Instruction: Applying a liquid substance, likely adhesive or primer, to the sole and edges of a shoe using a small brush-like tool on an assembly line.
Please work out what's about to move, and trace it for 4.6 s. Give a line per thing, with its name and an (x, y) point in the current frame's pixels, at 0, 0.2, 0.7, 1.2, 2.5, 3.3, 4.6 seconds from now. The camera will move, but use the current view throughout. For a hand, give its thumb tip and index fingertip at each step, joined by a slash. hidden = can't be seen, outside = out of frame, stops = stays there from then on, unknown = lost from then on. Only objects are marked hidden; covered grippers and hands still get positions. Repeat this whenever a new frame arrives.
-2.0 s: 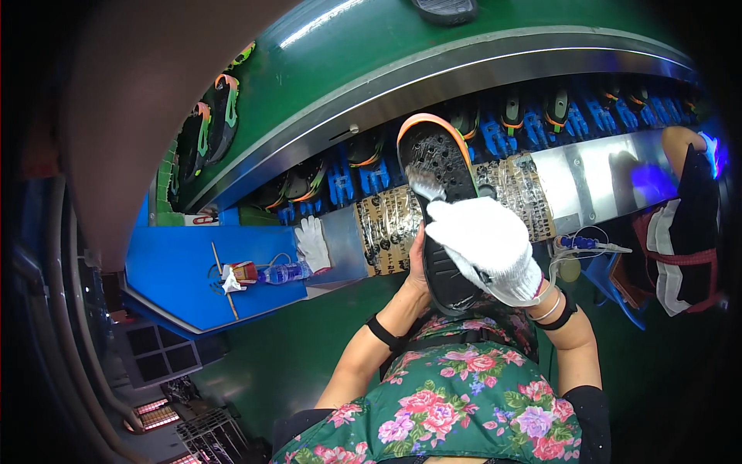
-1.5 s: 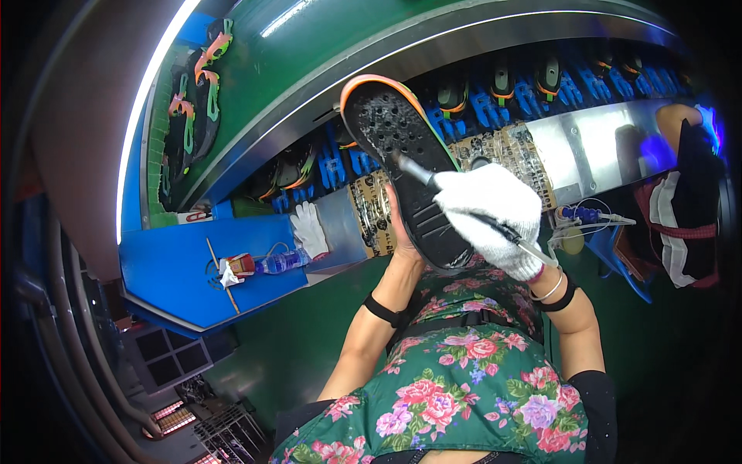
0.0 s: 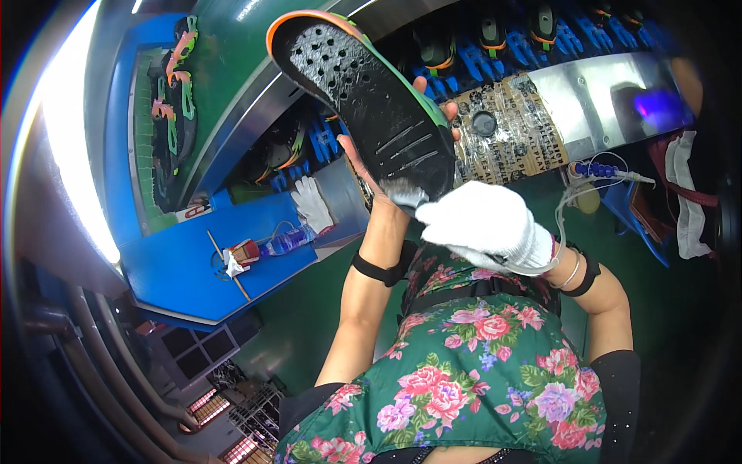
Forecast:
small glue brush with feed tube: (420, 205) (429, 189) (432, 210) (428, 247) (475, 153) (507, 179) (499, 156)
black shoe with orange and green trim: (365, 107) (376, 115) (410, 118) (442, 127) (217, 62) stops
black shoe with orange and green trim: outside outside outside outside outside outside (474, 173)
left hand: (327, 136)/(393, 77) (328, 139)/(398, 84) (343, 118)/(434, 88) (379, 116)/(429, 109) (198, 107)/(226, 49) outside (401, 144)/(477, 134)
right hand: (450, 236)/(429, 231) (463, 219)/(454, 212) (460, 243)/(439, 237) (464, 276)/(440, 275) (495, 161)/(492, 143) (516, 183)/(514, 170) (519, 172)/(513, 142)

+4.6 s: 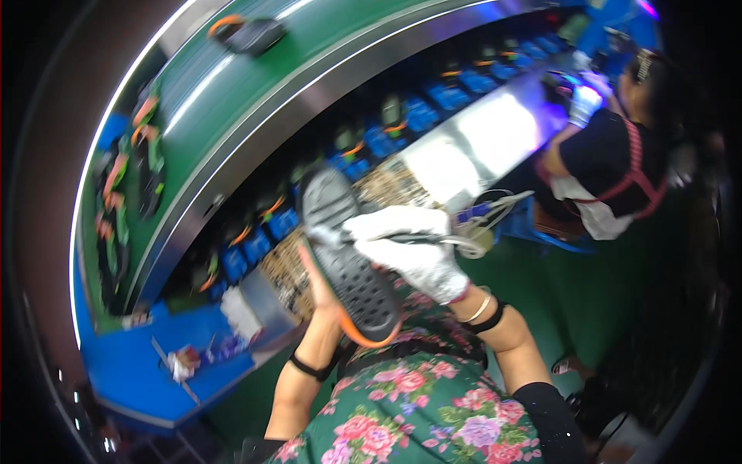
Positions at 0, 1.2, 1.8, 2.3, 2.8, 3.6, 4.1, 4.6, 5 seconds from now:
small glue brush with feed tube: (348, 238) (292, 226) (293, 268) (304, 254) (314, 292) (334, 281) (344, 288) (344, 293) (335, 293)
black shoe with orange and green trim: (348, 258) (329, 250) (312, 244) (302, 246) (294, 242) (277, 233) (278, 229) (280, 226) (286, 222)
left hand: (291, 248)/(348, 226) (282, 267)/(325, 224) (277, 265)/(329, 226) (271, 266)/(329, 231) (265, 259)/(330, 232) (233, 259)/(299, 210) (234, 255)/(310, 215) (228, 257)/(301, 207) (234, 250)/(313, 211)
right hand: (367, 245)/(355, 224) (324, 282)/(300, 262) (325, 282)/(309, 269) (335, 286)/(318, 274) (344, 311)/(328, 301) (360, 305)/(348, 299) (369, 299)/(363, 290) (369, 308)/(363, 298) (364, 315)/(353, 304)

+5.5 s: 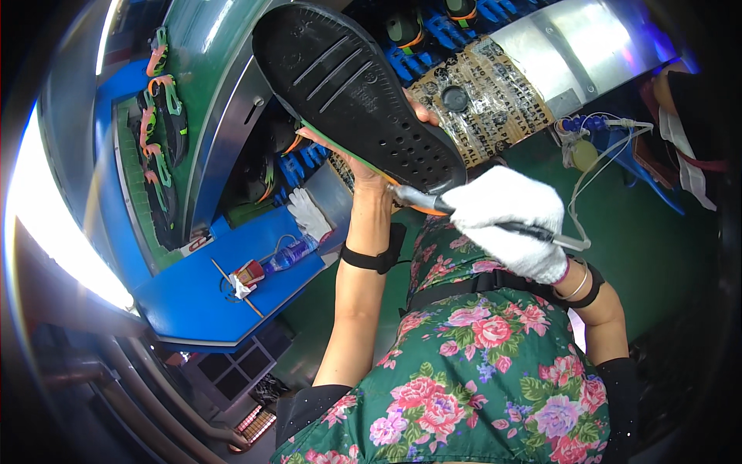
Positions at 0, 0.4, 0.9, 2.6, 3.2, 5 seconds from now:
small glue brush with feed tube: (435, 203) (441, 218) (440, 217) (470, 136) (396, 98) (390, 169)
black shoe with orange and green trim: (357, 104) (362, 101) (401, 112) (442, 133) (442, 138) (347, 91)
left hand: (290, 147)/(388, 85) (288, 141)/(405, 95) (305, 108)/(426, 74) (379, 165)/(448, 133) (400, 163)/(458, 136) (326, 127)/(382, 64)
right hand: (466, 224)/(459, 214) (469, 231)/(468, 224) (472, 248)/(456, 240) (499, 180)/(489, 158) (446, 165)/(401, 141) (417, 209)/(400, 203)

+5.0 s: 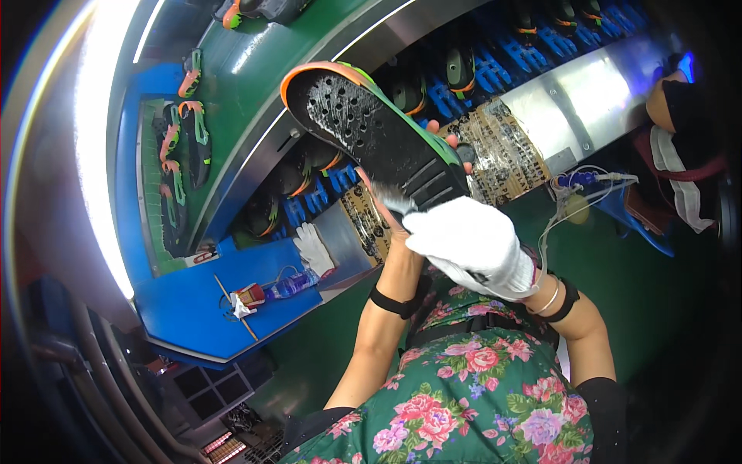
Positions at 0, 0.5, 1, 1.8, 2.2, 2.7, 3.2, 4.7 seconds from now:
small glue brush with feed tube: (408, 211) (426, 204) (425, 228) (434, 248) (435, 254) (432, 215) (453, 197) (509, 169)
black shoe with orange and green trim: (377, 139) (367, 147) (376, 139) (427, 155) (430, 147) (397, 174) (201, 143) (200, 117)
black shoe with orange and green trim: (267, 9) (267, 9) (267, 9) hidden hidden hidden hidden (283, 201)
left hand: (354, 168)/(408, 119) (338, 168)/(400, 113) (337, 163)/(413, 110) (375, 141)/(439, 129) (382, 140)/(444, 128) (350, 199)/(413, 172) (176, 152)/(205, 101) (212, 226)/(223, 202)
right hand: (427, 246)/(415, 240) (454, 233)/(449, 224) (446, 254)/(434, 250) (464, 284)/(443, 280) (464, 268)/(457, 262) (469, 214)/(458, 203) (466, 201)/(460, 187) (531, 173)/(526, 154)

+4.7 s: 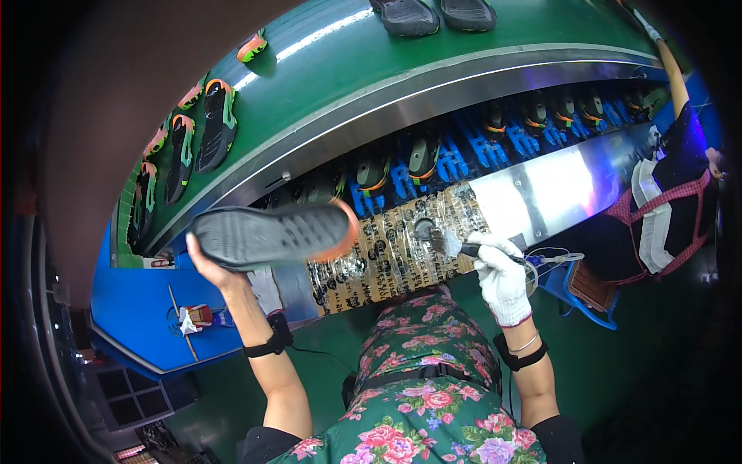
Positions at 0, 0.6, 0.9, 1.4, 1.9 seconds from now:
small glue brush with feed tube: (466, 248) (393, 265) (393, 255) (398, 199) (384, 218)
black shoe with orange and green trim: (272, 234) (397, 308) (394, 276) (395, 264) (393, 267)
left hand: (189, 235)/(205, 216) (346, 288)/(419, 296) (339, 262)/(405, 249) (348, 266)/(405, 242) (346, 268)/(396, 242)
right hand: (484, 253)/(482, 237) (412, 276)/(406, 256) (410, 268)/(405, 243) (418, 254)/(405, 235) (405, 279)/(388, 252)

